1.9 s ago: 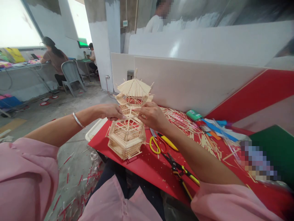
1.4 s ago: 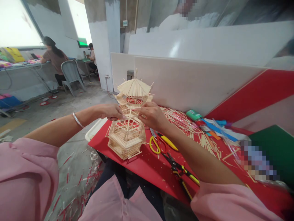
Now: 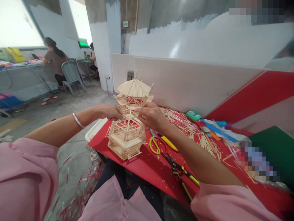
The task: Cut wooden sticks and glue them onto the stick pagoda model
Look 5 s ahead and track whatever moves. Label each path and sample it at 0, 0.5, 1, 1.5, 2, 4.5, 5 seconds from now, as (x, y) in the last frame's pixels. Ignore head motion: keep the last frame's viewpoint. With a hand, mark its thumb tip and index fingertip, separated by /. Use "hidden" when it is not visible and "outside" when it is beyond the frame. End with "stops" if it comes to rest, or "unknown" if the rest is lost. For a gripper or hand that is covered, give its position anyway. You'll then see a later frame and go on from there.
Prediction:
left hand: (128, 121)/(117, 120) (127, 114)/(119, 116) unknown
right hand: (139, 113)/(133, 112) (138, 113)/(134, 109) (172, 134)/(166, 129) (152, 152)/(152, 148) (149, 151)/(150, 148) (141, 141)/(146, 130) (149, 138)/(150, 128)

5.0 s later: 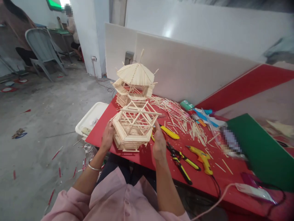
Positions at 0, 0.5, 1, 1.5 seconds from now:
right hand: (157, 131)/(156, 120) (158, 138)/(155, 132) (155, 141)/(154, 135) (159, 130)/(154, 126)

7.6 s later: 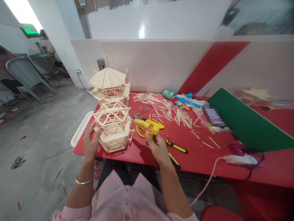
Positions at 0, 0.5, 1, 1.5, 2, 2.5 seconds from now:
yellow hot glue gun: (148, 128) (140, 122) (140, 135) (146, 136) (129, 142) (147, 131)
right hand: (146, 135)/(145, 137) (138, 128)/(138, 129) (139, 141)/(140, 144) (142, 142)/(142, 144) (129, 147)/(128, 141) (142, 139)/(142, 141)

